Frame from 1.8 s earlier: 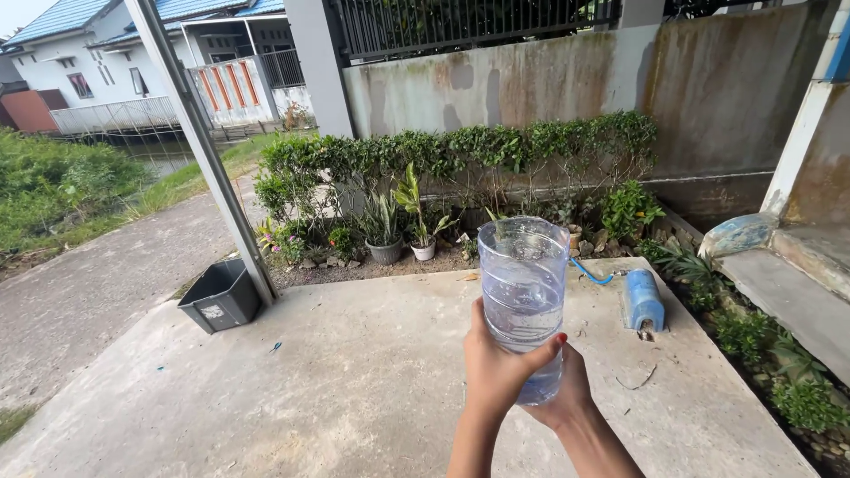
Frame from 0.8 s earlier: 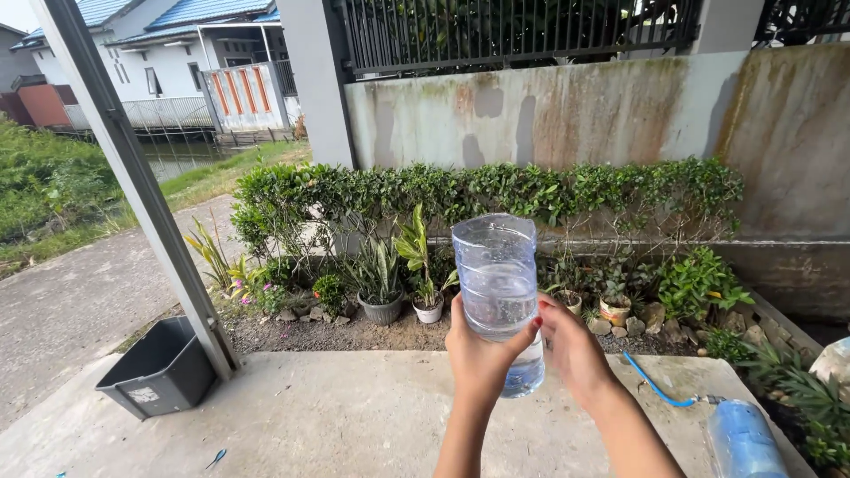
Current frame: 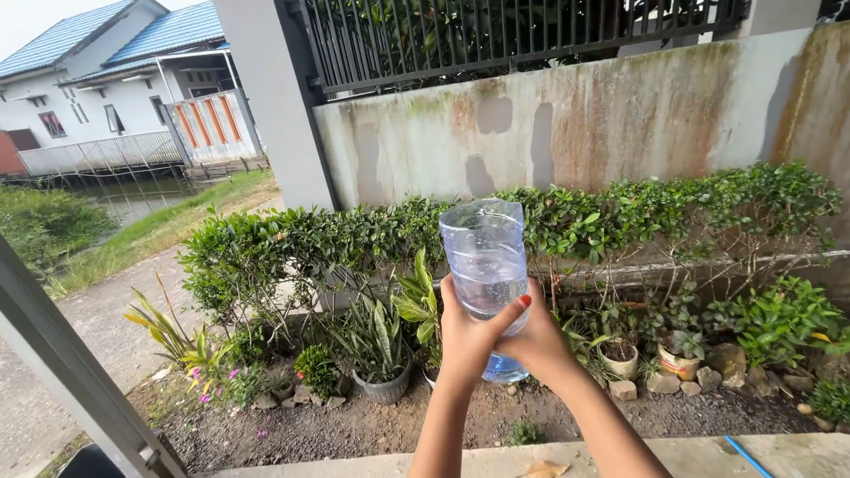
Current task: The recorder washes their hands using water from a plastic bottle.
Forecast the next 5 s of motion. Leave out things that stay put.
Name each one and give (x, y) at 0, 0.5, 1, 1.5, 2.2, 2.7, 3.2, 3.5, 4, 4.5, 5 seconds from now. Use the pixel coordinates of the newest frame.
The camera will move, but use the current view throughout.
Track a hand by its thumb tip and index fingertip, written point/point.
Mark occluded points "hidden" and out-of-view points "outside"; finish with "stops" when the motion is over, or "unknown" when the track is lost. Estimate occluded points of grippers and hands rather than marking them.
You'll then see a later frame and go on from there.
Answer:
clear cut-off plastic bottle: (487, 287) (511, 190) (480, 159) (464, 156) (460, 163) (458, 169) (451, 175) (445, 176) (452, 178) (442, 187) (449, 182)
left hand: (524, 302)/(471, 270) (466, 219)/(481, 230) (455, 184)/(479, 179) (446, 180)/(463, 173) (444, 180)/(458, 175) (437, 180)/(450, 178) (429, 181)/(440, 182) (423, 184)/(435, 184) (429, 182)/(442, 183) (421, 192)/(433, 193) (428, 187)/(440, 187)
right hand: (482, 340)/(508, 276) (496, 210)/(513, 186) (469, 173)/(485, 156) (474, 127)/(482, 127) (461, 122)/(461, 131) (459, 147)/(459, 154) (456, 156)/(458, 159) (480, 139)/(483, 145) (443, 166)/(447, 172) (463, 144)/(464, 150) (441, 171)/(443, 175)

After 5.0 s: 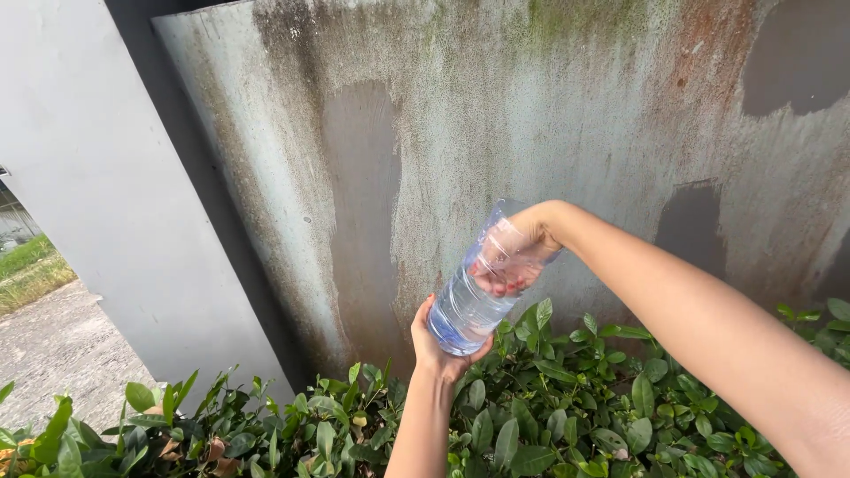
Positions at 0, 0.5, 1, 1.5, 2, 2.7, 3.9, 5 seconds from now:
clear cut-off plastic bottle: (489, 280) (451, 302) (585, 288) (661, 292) (759, 287) (681, 294) (677, 305) (558, 327)
left hand: (431, 300)/(461, 293) (399, 327)/(429, 319) (515, 302)/(549, 300) (586, 316)/(623, 310) (674, 309)/(711, 304) (606, 319)/(638, 313) (604, 323)/(637, 318) (493, 357)/(521, 345)
right hand: (479, 275)/(485, 287) (525, 188)/(526, 202) (572, 292)/(581, 310) outside (788, 285)/(766, 304) (801, 193)/(791, 212) (765, 221)/(747, 244) (685, 281)/(692, 300)

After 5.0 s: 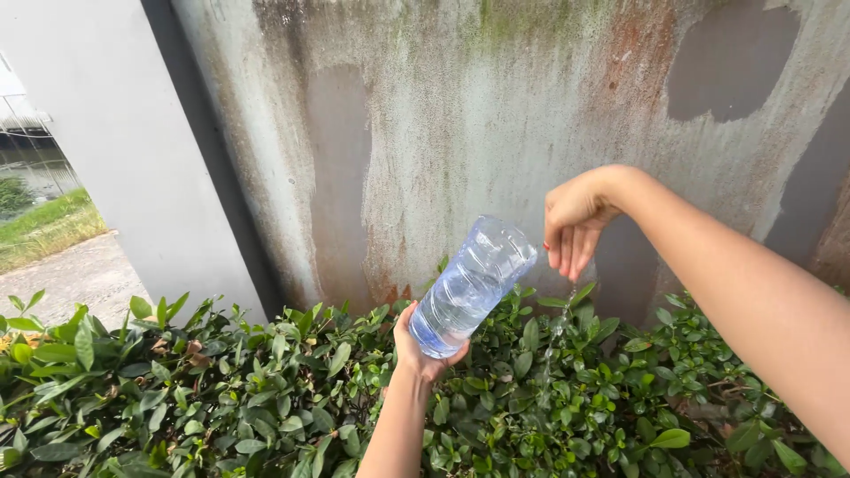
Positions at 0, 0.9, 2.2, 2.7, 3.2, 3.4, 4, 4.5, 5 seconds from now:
clear cut-off plastic bottle: (471, 287) (448, 287) (349, 317) (350, 320) (290, 346) (285, 328) (368, 278) (380, 282) (356, 282)
left hand: (413, 306)/(440, 300) (391, 307)/(422, 300) (293, 349)/(319, 335) (295, 348)/(329, 332) (227, 387)/(257, 368) (220, 366)/(251, 349) (305, 289)/(338, 287) (320, 286)/(352, 288) (293, 282)/(324, 282)
right hand: (547, 247)/(554, 264) (522, 259)/(531, 278) (402, 255)/(408, 266) (343, 315)/(349, 322) (341, 324)/(349, 348) (352, 306)/(360, 321) (344, 280)/(359, 297) (412, 225)/(415, 238) (368, 255)/(377, 265)

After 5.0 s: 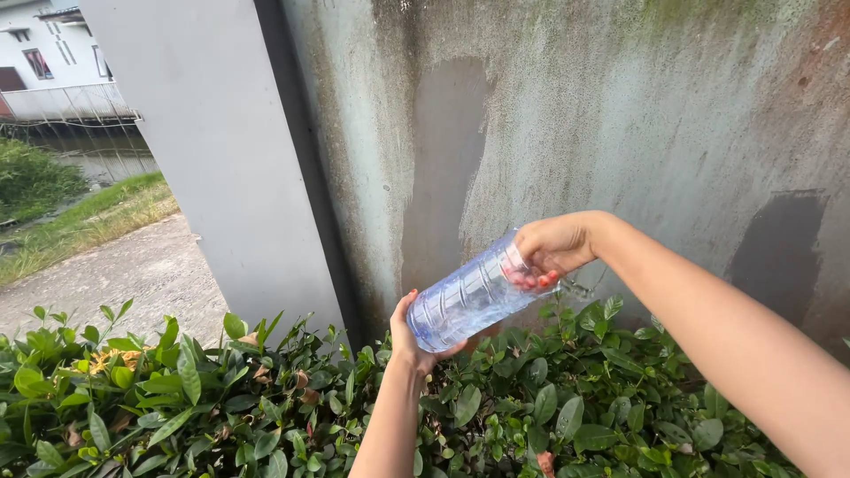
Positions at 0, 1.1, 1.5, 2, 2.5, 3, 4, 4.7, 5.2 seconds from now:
clear cut-off plastic bottle: (479, 295) (482, 263) (502, 264) (471, 272) (525, 273) (495, 295) (422, 313) (413, 271) (426, 254)
left hand: (412, 292)/(442, 292) (426, 264)/(441, 265) (444, 263)/(463, 259) (416, 278)/(436, 275) (463, 264)/(487, 261) (430, 292)/(454, 291) (352, 299)/(377, 296) (346, 259)/(363, 257) (361, 238)/(377, 237)
right hand: (510, 269)/(519, 281) (560, 218)/(562, 230) (496, 254)/(481, 258) (577, 244)/(574, 256) (511, 281)/(504, 289) (593, 286)/(591, 303) (440, 325)/(451, 335) (450, 260)/(439, 262) (450, 243)/(443, 243)

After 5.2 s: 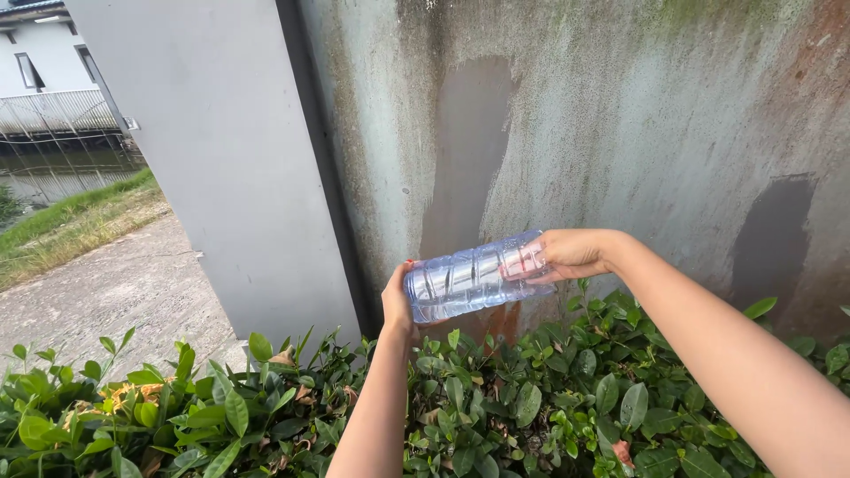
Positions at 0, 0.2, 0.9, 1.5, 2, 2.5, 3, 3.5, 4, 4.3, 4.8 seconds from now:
clear cut-off plastic bottle: (479, 278) (460, 279) (399, 335) (440, 378) (419, 375) (487, 355) (482, 351) (478, 325) (360, 295) (374, 297) (390, 311)
left hand: (408, 264)/(421, 262) (386, 265)/(402, 264) (319, 335)/(351, 330) (359, 365)/(393, 360) (340, 375)/(377, 368) (410, 341)/(445, 340) (402, 350)/(436, 347) (394, 300)/(421, 298) (288, 279)/(308, 279) (303, 283)/(327, 283) (321, 288)/(349, 287)
right hand: (516, 265)/(501, 265) (500, 268)/(483, 270) (365, 363)/(349, 370) (471, 381)/(477, 393) (490, 327)/(481, 337) (510, 360)/(526, 370) (545, 293)/(538, 306) (443, 342)/(422, 338) (454, 299)/(454, 314) (392, 281)/(381, 286) (392, 314)/(393, 327)

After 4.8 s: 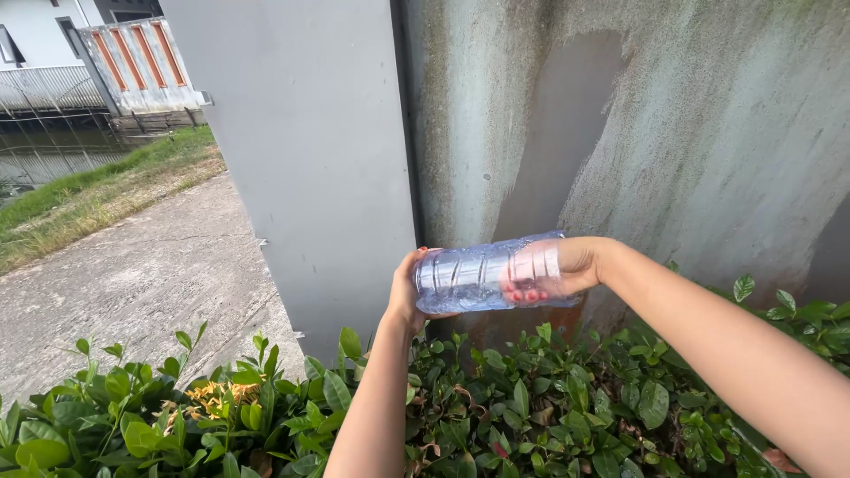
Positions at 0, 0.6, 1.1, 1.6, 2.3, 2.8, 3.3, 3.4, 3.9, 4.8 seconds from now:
clear cut-off plastic bottle: (491, 275) (497, 285) (460, 307) (508, 307) (487, 358) (532, 344) (480, 356) (475, 347) (399, 318) (454, 218)
left hand: (422, 251)/(445, 252) (422, 258)/(446, 261) (390, 278)/(412, 278) (433, 278)/(460, 283) (419, 335)/(429, 335) (452, 310)/(474, 311) (403, 314)/(419, 312) (398, 310)/(414, 309) (329, 273)/(341, 270) (422, 185)/(406, 177)
right hand: (508, 274)/(509, 287) (473, 279)/(451, 289) (517, 318)/(517, 327) (466, 313)/(448, 319) (617, 340)/(609, 352) (528, 335)/(501, 340) (520, 370)/(516, 383) (521, 361)/(514, 377) (465, 344)/(435, 339) (532, 285)/(533, 283)

